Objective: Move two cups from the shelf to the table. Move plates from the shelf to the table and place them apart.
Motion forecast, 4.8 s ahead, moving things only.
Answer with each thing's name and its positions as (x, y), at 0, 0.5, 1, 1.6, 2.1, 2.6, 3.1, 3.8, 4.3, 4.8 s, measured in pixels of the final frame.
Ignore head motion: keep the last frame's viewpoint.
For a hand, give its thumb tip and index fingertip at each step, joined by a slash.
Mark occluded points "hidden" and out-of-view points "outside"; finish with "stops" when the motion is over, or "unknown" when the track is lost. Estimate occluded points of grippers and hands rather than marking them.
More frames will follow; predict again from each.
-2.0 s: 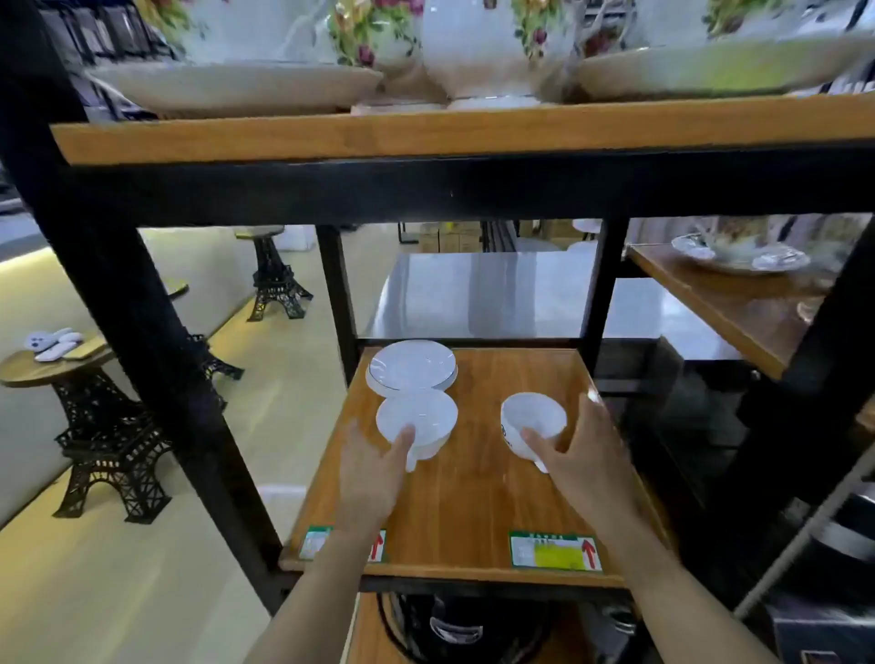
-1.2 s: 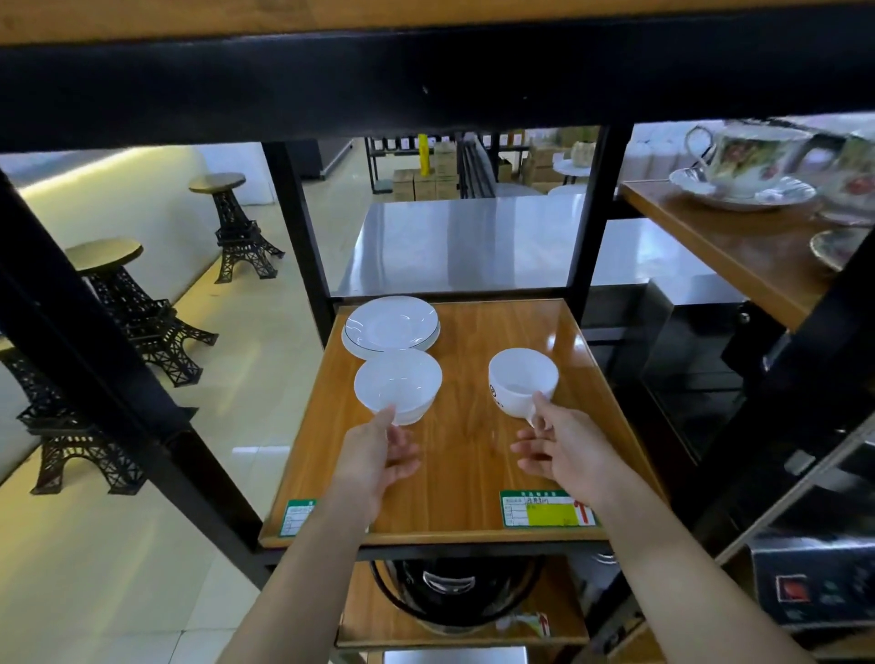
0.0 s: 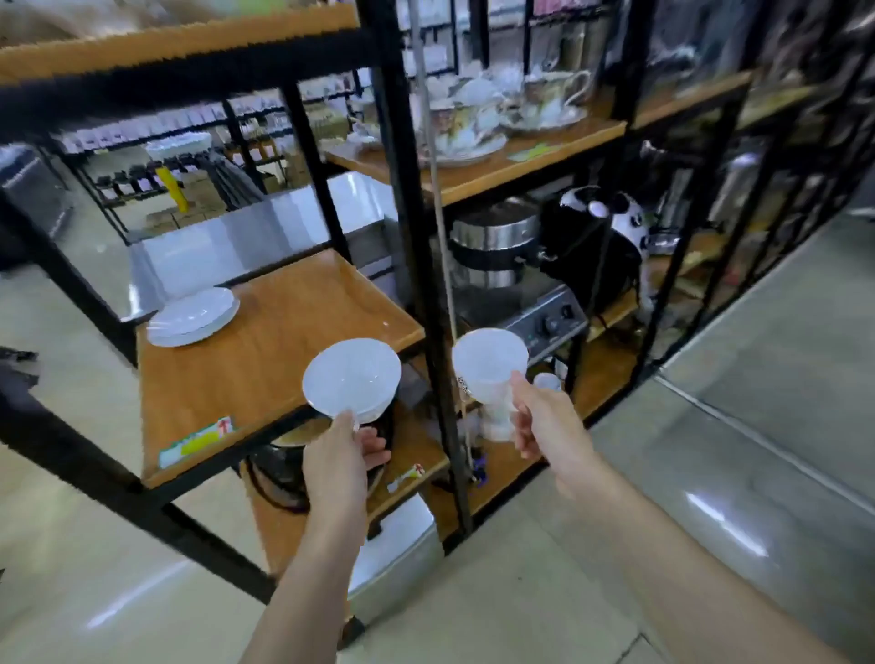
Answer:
wide white cup: (351, 381) (857, 401) outside outside outside outside stops
small white cup with dark logo: (489, 364) outside outside outside outside outside stops
left hand: (348, 410)/(370, 428) (848, 428)/outside outside outside outside outside outside (558, 417)/(492, 389) (279, 353)/(239, 355) (153, 314)/(170, 322)
right hand: (513, 372)/(512, 406) outside outside outside outside outside outside (614, 386)/(604, 311) (321, 336)/(322, 284) (228, 288)/(263, 290)

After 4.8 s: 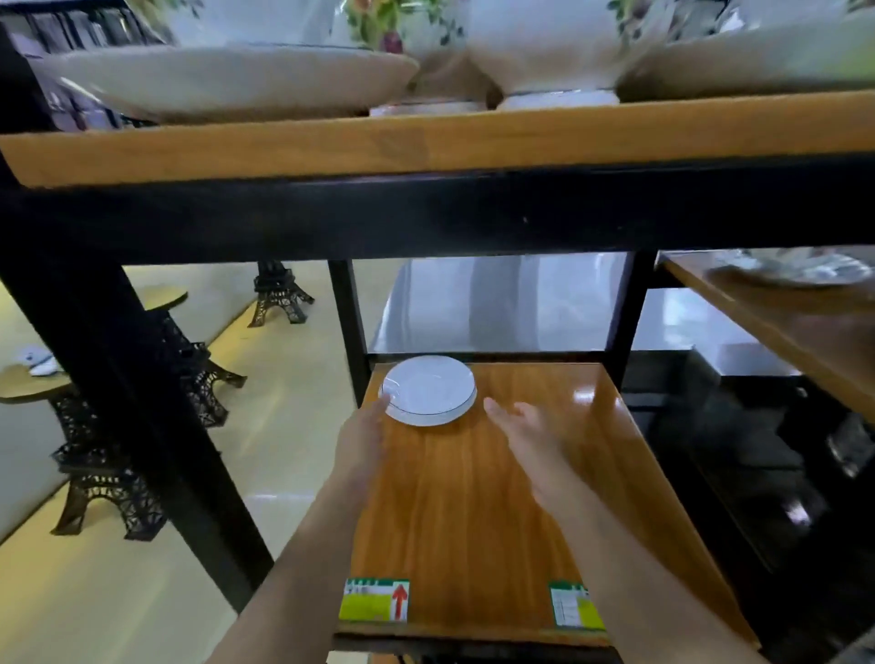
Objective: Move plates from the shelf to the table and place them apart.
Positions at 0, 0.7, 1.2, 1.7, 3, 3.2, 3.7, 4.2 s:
white saucer with dark rim: (428, 385) (431, 396) (444, 425) (470, 474) hidden hidden hidden hidden
plain white saucer: (428, 403) (431, 412) (445, 446) (471, 499) hidden hidden hidden hidden
left hand: (393, 395)/(404, 404) (376, 378)/(383, 402) (403, 431)/(395, 435) (421, 477)/(410, 472) unknown
right hand: (479, 399)/(510, 401) (469, 376)/(478, 390) (476, 426)/(484, 419) (509, 476)/(516, 467) unknown

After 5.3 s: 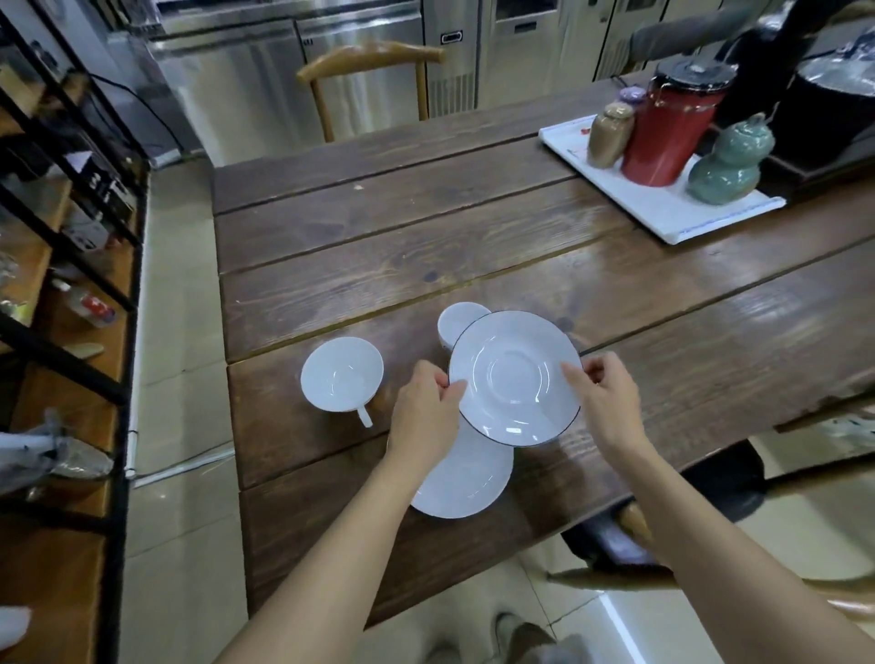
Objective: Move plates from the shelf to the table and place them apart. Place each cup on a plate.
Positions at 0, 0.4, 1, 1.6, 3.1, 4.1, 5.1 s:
wide white cup: (342, 375) (342, 375) (342, 375) (342, 375) (342, 375) (346, 375) (439, 436)
small white cup with dark logo: (461, 323) (461, 323) (461, 323) (461, 323) (596, 344) stops
white saucer with dark rim: (515, 378) (584, 348) (593, 360) stops
left hand: (459, 375)/(450, 384) (529, 352)/(524, 354) (542, 371)/(539, 371) (461, 341)/(419, 308) (604, 374)/(579, 330) (305, 366)/(292, 374) (405, 436)/(402, 437)
right hand: (564, 363)/(574, 379) (623, 332)/(631, 342) (623, 346)/(633, 353) (508, 290)/(503, 299) (619, 305)/(602, 332) (367, 333)/(368, 348) (443, 392)/(455, 407)

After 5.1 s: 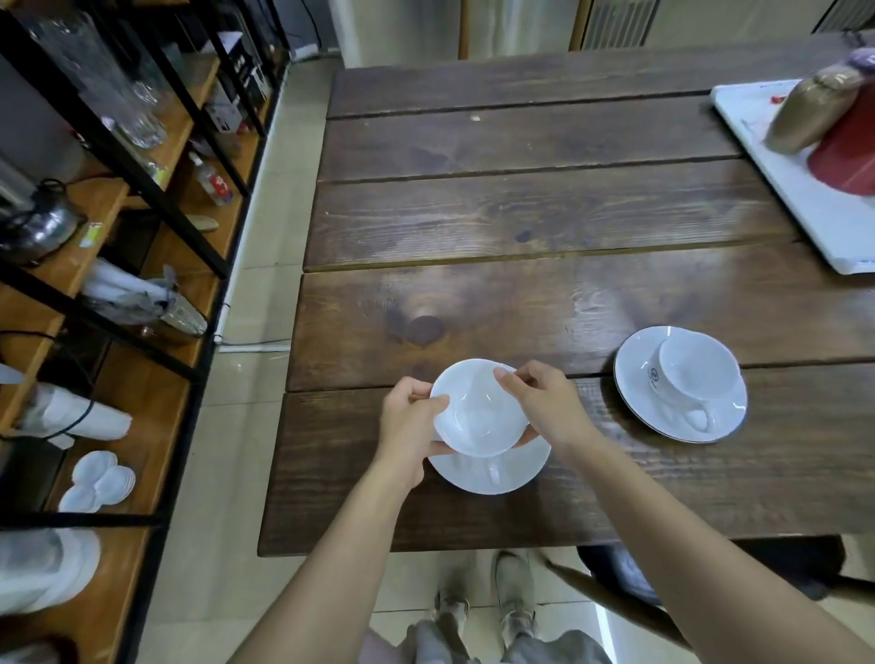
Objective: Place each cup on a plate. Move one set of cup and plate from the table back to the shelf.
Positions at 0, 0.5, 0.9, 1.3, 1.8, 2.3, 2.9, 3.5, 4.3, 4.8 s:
wide white cup: (479, 408) (479, 413) (480, 414) (458, 404) (217, 538) outside hidden hidden hidden hidden
plain white saucer: (488, 437) (488, 437) (484, 430) (465, 421) (235, 562) outside hidden hidden hidden hidden
left hand: (444, 396)/(441, 396) (438, 387)/(419, 379) (449, 413)/(444, 414) (426, 421)/(406, 410) (117, 635)/(154, 571) unknown
right hand: (496, 366)/(504, 385) (533, 369)/(539, 390) (517, 390)/(521, 408) (496, 370)/(499, 374) (253, 457)/(286, 462) outside unknown

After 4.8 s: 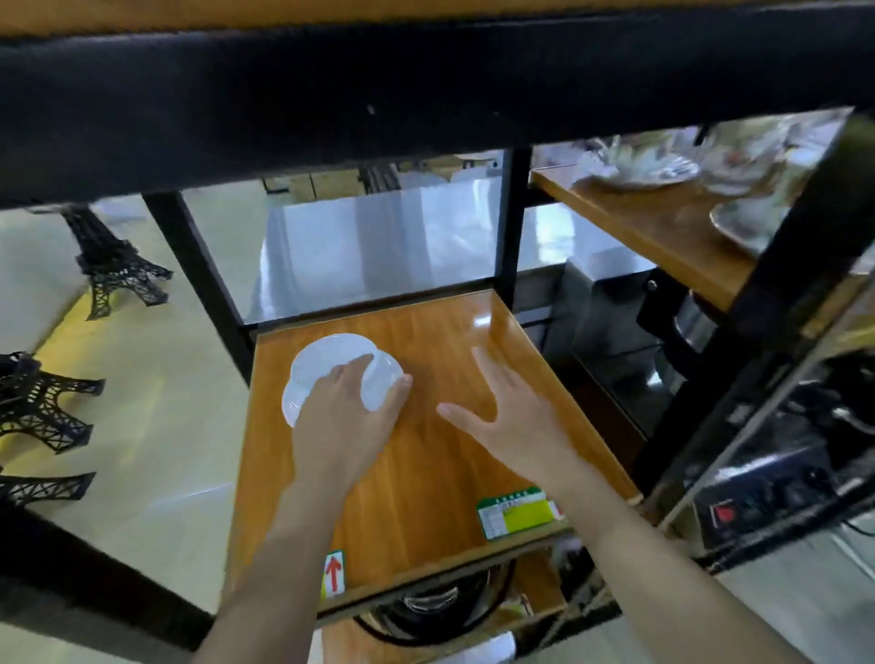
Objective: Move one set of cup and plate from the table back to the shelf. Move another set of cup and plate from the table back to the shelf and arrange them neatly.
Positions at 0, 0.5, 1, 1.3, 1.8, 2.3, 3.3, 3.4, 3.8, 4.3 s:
left hand: (404, 372)/(368, 350) outside/(826, 636) unknown
right hand: (439, 402)/(476, 341) outside/(862, 639) unknown

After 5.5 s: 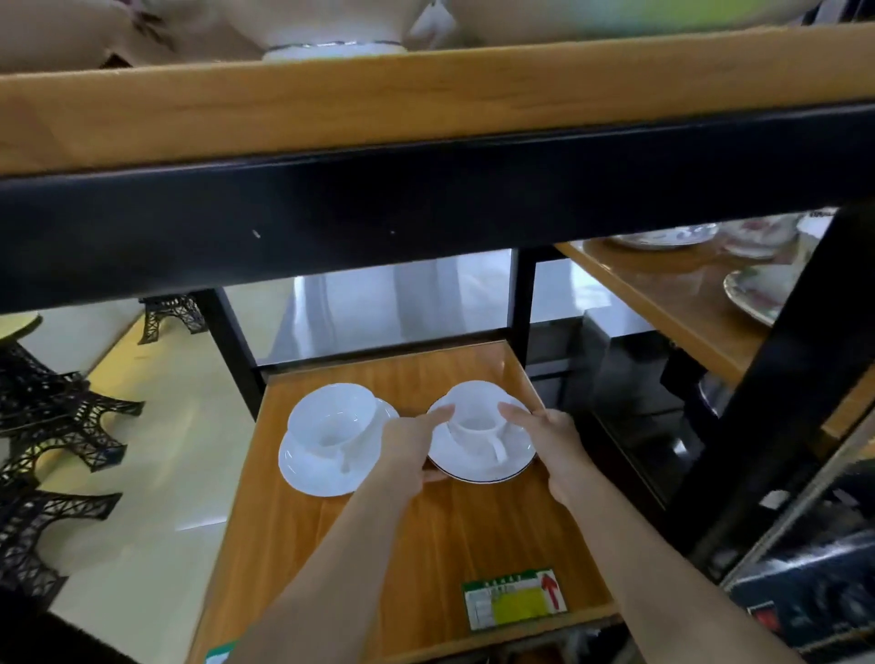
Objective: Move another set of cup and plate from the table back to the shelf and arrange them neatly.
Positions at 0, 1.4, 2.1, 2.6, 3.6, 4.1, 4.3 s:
wide white cup: (334, 422) (334, 422) (334, 422) (334, 422) (305, 423) stops
white saucer with dark rim: (480, 438) (473, 418) stops
plain white saucer: (336, 448) (336, 448) (336, 448) (336, 448) (315, 449) stops
left hand: (459, 407)/(438, 417) (387, 351)/(389, 359) (275, 394)/(299, 410) (253, 397)/(281, 415) (256, 468)/(257, 452) (227, 435)/(208, 427) (311, 397)/(306, 389)
right hand: (497, 401)/(512, 409) (516, 353)/(509, 352) (364, 380)/(359, 392) (378, 390)/(370, 401) (366, 425)/(368, 419) (403, 416)/(405, 406) (488, 388)/(482, 390)

